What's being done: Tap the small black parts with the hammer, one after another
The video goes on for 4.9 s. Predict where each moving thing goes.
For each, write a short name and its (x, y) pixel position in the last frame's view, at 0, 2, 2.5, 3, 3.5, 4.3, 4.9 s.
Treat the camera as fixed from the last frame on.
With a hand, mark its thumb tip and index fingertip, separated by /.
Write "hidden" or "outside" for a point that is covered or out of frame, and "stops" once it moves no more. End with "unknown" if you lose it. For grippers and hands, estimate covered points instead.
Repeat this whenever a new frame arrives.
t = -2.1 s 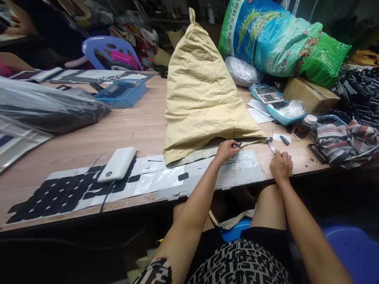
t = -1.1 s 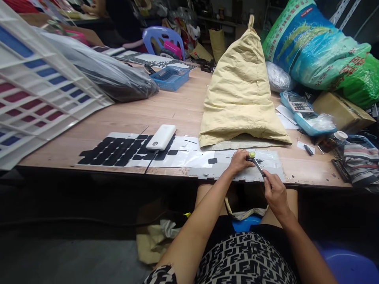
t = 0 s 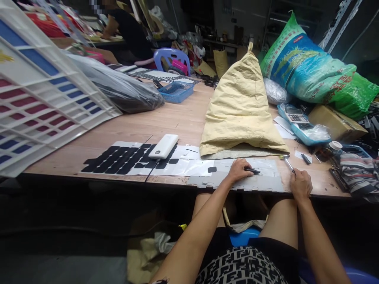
small hammer with yellow-tipped head: (290, 165) (290, 163) (291, 164) (291, 164) (292, 173) (276, 176) (253, 178)
right hand: (293, 173)/(293, 169) (293, 172)/(294, 167) (293, 172)/(294, 167) (293, 172)/(294, 167) (296, 185)/(296, 178) (278, 190)/(278, 183) (261, 192)/(256, 183)

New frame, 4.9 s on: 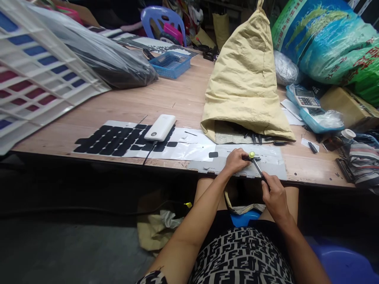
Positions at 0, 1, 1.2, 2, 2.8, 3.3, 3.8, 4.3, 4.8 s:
small hammer with yellow-tipped head: (257, 166) (297, 160) (297, 160) (296, 160) (295, 159) (264, 158) (264, 160) (296, 156) (296, 156)
small black part: (250, 158) (253, 165) (250, 178) hidden hidden hidden hidden hidden hidden
small black part: (280, 143) (280, 143) (280, 143) (282, 144) (253, 152) (254, 151) (252, 151) (255, 152) hidden
left hand: (249, 162)/(250, 160) (251, 169)/(251, 165) (248, 183)/(251, 178) (279, 146)/(278, 147) (252, 154)/(252, 151) (252, 155)/(253, 151) (252, 155)/(253, 151) (254, 155)/(254, 152) (249, 191)/(251, 184)
right hand: (265, 181)/(261, 171) (301, 172)/(300, 165) (301, 172)/(299, 165) (299, 172)/(298, 165) (299, 171)/(299, 165) (271, 170)/(267, 163) (272, 170)/(268, 164) (300, 166)/(299, 162) (300, 166)/(300, 162)

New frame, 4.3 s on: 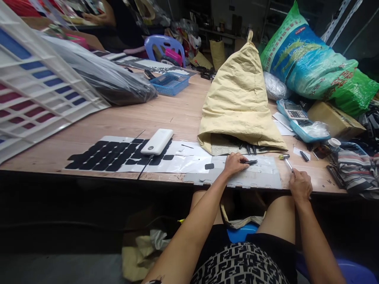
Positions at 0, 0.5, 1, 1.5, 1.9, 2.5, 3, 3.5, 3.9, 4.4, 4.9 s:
small hammer with yellow-tipped head: (288, 164) (288, 164) (289, 164) (289, 164) (260, 172) (262, 174) (289, 162) (289, 161) (289, 162) (289, 163) (273, 166)
small black part: hidden hidden (253, 151) (248, 166) (249, 165) (249, 166) (248, 170) hidden hidden hidden hidden
small black part: hidden hidden hidden hidden hidden hidden hidden hidden (243, 145) (245, 164) (248, 165)
left hand: (248, 165)/(248, 162) (245, 202)/(247, 194) (251, 148)/(247, 149) (249, 168)/(248, 165) (249, 168)/(249, 165) (249, 168)/(249, 164) (249, 173)/(247, 169) (247, 199)/(250, 189) (245, 146)/(242, 145) (245, 165)/(244, 163) (249, 169)/(248, 165)
right hand: (293, 174)/(292, 169) (293, 173)/(293, 169) (293, 173)/(293, 169) (292, 173)/(292, 168) (266, 183)/(263, 176) (269, 184)/(266, 178) (294, 170)/(294, 166) (293, 170)/(294, 166) (293, 170)/(293, 166) (292, 170)/(293, 166) (279, 177)/(277, 171)

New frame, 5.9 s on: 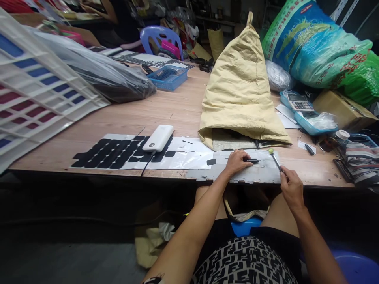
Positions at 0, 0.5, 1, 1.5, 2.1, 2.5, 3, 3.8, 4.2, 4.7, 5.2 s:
small hammer with yellow-tipped head: (276, 162) (293, 155) (292, 153) (292, 153) (292, 154) (292, 153) (293, 160) (263, 165) (289, 159) (293, 156) (293, 157)
small black part: (250, 160) (250, 161) (251, 191) hidden hidden hidden hidden hidden hidden hidden hidden
small black part: (257, 144) (257, 144) (257, 144) (257, 144) (254, 149) (251, 158) (251, 158) (252, 158) (252, 158) (253, 163) hidden
left hand: (252, 163)/(250, 160) (252, 164)/(250, 161) (250, 195)/(252, 189) (257, 163)/(255, 162) (252, 154)/(252, 152) (251, 161)/(251, 158) (252, 161)/(252, 158) (252, 161)/(252, 157) (252, 161)/(253, 157) (253, 167)/(253, 162) (248, 201)/(249, 194)
right hand: (282, 173)/(280, 166) (296, 163)/(296, 159) (295, 161)/(296, 157) (295, 161)/(295, 158) (295, 161)/(295, 158) (295, 160)/(296, 158) (294, 170)/(292, 165) (270, 175)/(266, 169) (293, 168)/(291, 164) (296, 165)/(297, 161) (296, 165)/(297, 161)

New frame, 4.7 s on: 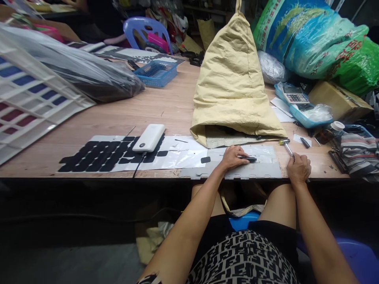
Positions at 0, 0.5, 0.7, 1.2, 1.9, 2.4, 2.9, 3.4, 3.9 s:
small hammer with yellow-tipped head: (289, 150) (289, 151) (289, 150) (287, 151) (288, 150) (261, 161) (260, 162) (285, 153) (288, 152)
small black part: hidden hidden hidden (259, 138) (250, 156) (249, 155) (248, 155) (251, 155) (251, 168)
left hand: (249, 162)/(249, 158) (244, 197)/(245, 190) (250, 176)/(248, 173) (261, 140)/(260, 138) (247, 158)/(248, 154) (247, 158)/(247, 155) (248, 157)/(248, 154) (247, 157)/(248, 155) (248, 172)/(249, 167)
right hand: (292, 158)/(293, 154) (292, 158)/(293, 155) (292, 159)/(293, 155) (291, 159)/(292, 155) (292, 159)/(292, 155) (267, 172)/(264, 165) (266, 173)/(262, 166) (289, 162)/(288, 158) (292, 159)/(292, 155)

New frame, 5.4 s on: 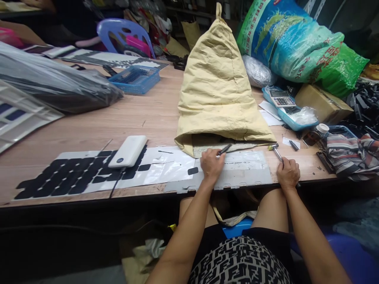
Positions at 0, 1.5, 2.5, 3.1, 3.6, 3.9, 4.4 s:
small hammer with yellow-tipped head: (278, 155) (254, 164) (278, 152) (277, 151) (278, 152) (269, 153) (241, 163)
small black part: (224, 149) (242, 158) hidden hidden hidden hidden hidden
left hand: (224, 153)/(223, 151) (240, 160)/(241, 157) (234, 200)/(237, 194) (225, 140)/(222, 140) (232, 162)/(232, 158) stops
right hand: (282, 163)/(282, 158) (261, 171)/(258, 166) (282, 160)/(282, 155) (282, 160)/(282, 156) (281, 159)/(282, 155) (272, 162)/(271, 158) (249, 171)/(245, 167)

